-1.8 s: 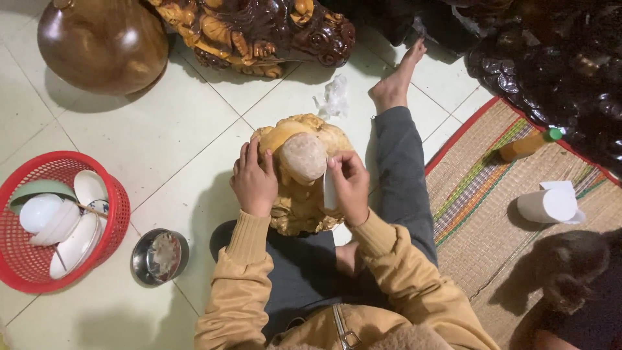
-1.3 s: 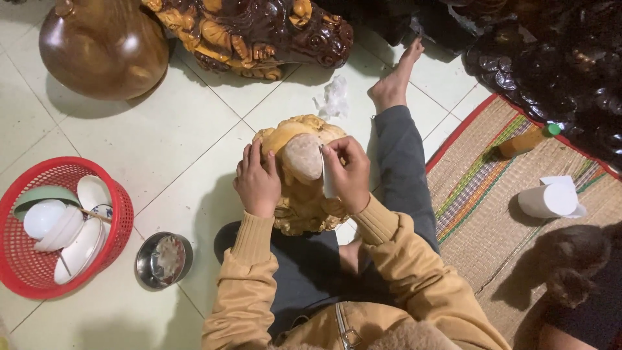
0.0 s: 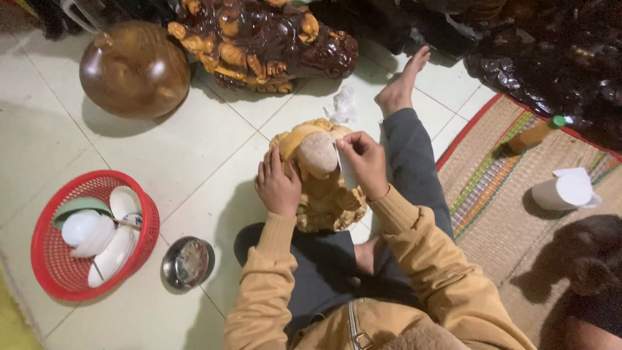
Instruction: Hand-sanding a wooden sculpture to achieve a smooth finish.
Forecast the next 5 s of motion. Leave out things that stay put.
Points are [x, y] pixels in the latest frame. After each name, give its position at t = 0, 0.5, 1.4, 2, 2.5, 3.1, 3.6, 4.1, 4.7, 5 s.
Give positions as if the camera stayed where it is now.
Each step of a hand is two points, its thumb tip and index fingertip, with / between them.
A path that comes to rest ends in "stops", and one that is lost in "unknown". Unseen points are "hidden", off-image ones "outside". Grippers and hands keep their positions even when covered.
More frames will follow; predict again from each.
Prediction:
small folded white sandpaper: [346, 167] [384, 214] [340, 150] [327, 175] [326, 164] [329, 184] [325, 191] [330, 193] [336, 196] [342, 193]
left hand: [290, 162]/[276, 146] [284, 157]/[272, 144] [266, 153]/[268, 144] [267, 158]/[266, 147] [271, 169]/[270, 148] [271, 172]/[270, 149] [270, 175]/[270, 150] [270, 175]/[270, 151] [272, 175]/[273, 151] [306, 203]/[303, 188]
right hand: [337, 144]/[341, 145] [382, 195]/[386, 191] [334, 128]/[330, 128] [316, 152]/[319, 154] [314, 145]/[318, 146] [319, 164]/[323, 165] [317, 168]/[322, 171] [322, 167]/[325, 169] [327, 172]/[328, 173] [334, 176]/[339, 177]

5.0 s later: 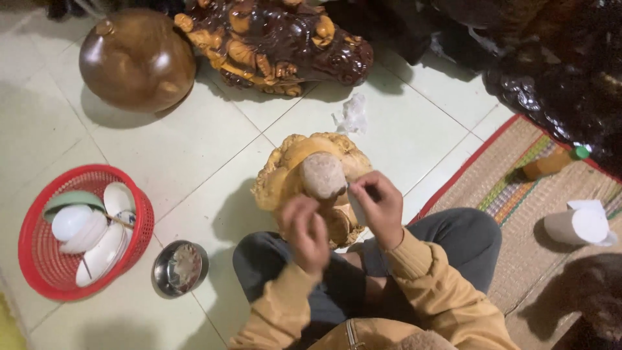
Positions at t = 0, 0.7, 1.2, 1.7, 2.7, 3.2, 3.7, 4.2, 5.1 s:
small folded white sandpaper: [356, 204] [283, 178] [292, 190] [298, 192] [311, 197] [313, 211] [307, 201] [308, 198] [309, 193]
left hand: [318, 212]/[316, 195] [286, 177]/[289, 167] [293, 183]/[301, 169] [296, 183]/[299, 164] [311, 185]/[310, 167] [313, 200]/[309, 183] [310, 190]/[308, 169] [309, 191]/[306, 166] [308, 194]/[305, 164]
right hand: [349, 186]/[354, 187] [339, 184]/[336, 159] [352, 173]/[335, 156] [349, 172]/[333, 158] [350, 168]/[335, 156] [350, 168]/[335, 155] stops

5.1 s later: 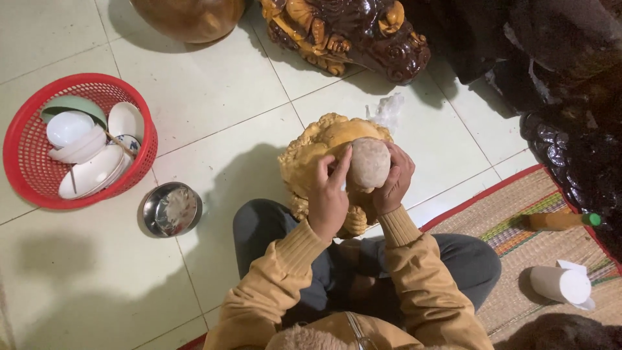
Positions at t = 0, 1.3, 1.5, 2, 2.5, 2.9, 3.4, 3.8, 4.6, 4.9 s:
small folded white sandpaper: [343, 181] [344, 198] [344, 208] [339, 200] [338, 205] [336, 206] [334, 204] [335, 205] [337, 193] [327, 180]
left hand: [339, 181]/[350, 151] [344, 189]/[350, 168] [341, 202]/[348, 182] [337, 200]/[348, 183] [334, 197]/[343, 178] [332, 199]/[340, 178] [330, 198]/[339, 179] [332, 201]/[338, 183] [332, 189]/[342, 166] [328, 173]/[340, 145]

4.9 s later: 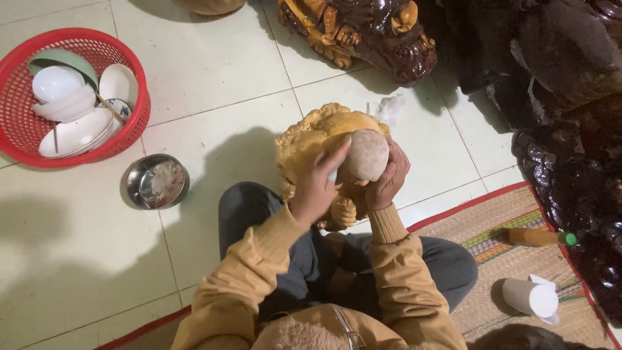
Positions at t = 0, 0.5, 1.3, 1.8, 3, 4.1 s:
small folded white sandpaper: [333, 171] [337, 141] [332, 164] [332, 172] [346, 218] [373, 157]
left hand: [335, 164]/[351, 136] [343, 138]/[351, 122] [335, 156]/[342, 141] [340, 163]/[344, 141] [346, 229]/[346, 199] [320, 128]/[334, 111]
right hand: [392, 162]/[383, 141] [392, 160]/[381, 140] [395, 163]/[384, 143] [394, 165]/[380, 144] [347, 230]/[352, 209] [378, 154]/[377, 155]

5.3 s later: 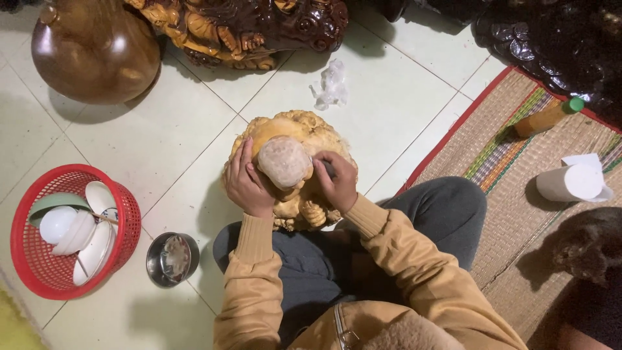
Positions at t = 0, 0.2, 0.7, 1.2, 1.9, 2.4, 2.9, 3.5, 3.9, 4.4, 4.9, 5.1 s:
small folded white sandpaper: [327, 168] [330, 174] [326, 162] [324, 177] [326, 179] [331, 175] [334, 168] [333, 173] [332, 173] [333, 155] [334, 169] [332, 171]
right hand: [313, 161]/[313, 158] [321, 168]/[322, 164] [312, 156]/[316, 157] [310, 167]/[314, 168] [314, 168]/[318, 168] [312, 172]/[317, 170] [317, 164]/[321, 162] [317, 168]/[321, 178] [314, 170]/[321, 180] [319, 161]/[324, 167] [318, 167]/[325, 178] [316, 168]/[321, 178]

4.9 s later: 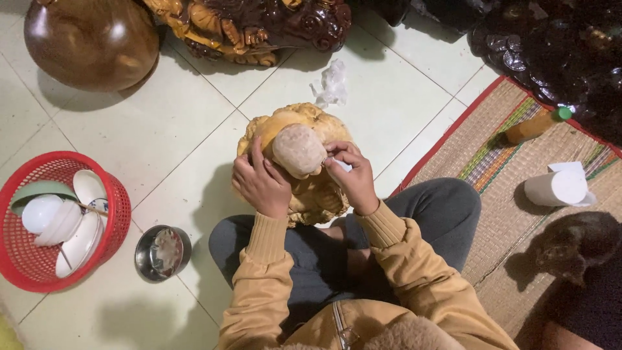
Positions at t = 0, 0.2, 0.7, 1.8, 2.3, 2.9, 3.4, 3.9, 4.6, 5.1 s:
small folded white sandpaper: [340, 164] [339, 166] [340, 159] [333, 163] [350, 145] [335, 163] [338, 162] [343, 160] [344, 145] [333, 134]
right hand: [324, 162]/[330, 172] [322, 162]/[327, 172] [329, 149]/[331, 161] [326, 148]/[329, 163] [334, 143]/[340, 143] [324, 154]/[328, 155] [327, 155]/[330, 155] [326, 154]/[331, 155] [331, 142]/[336, 140] [321, 138]/[324, 133]

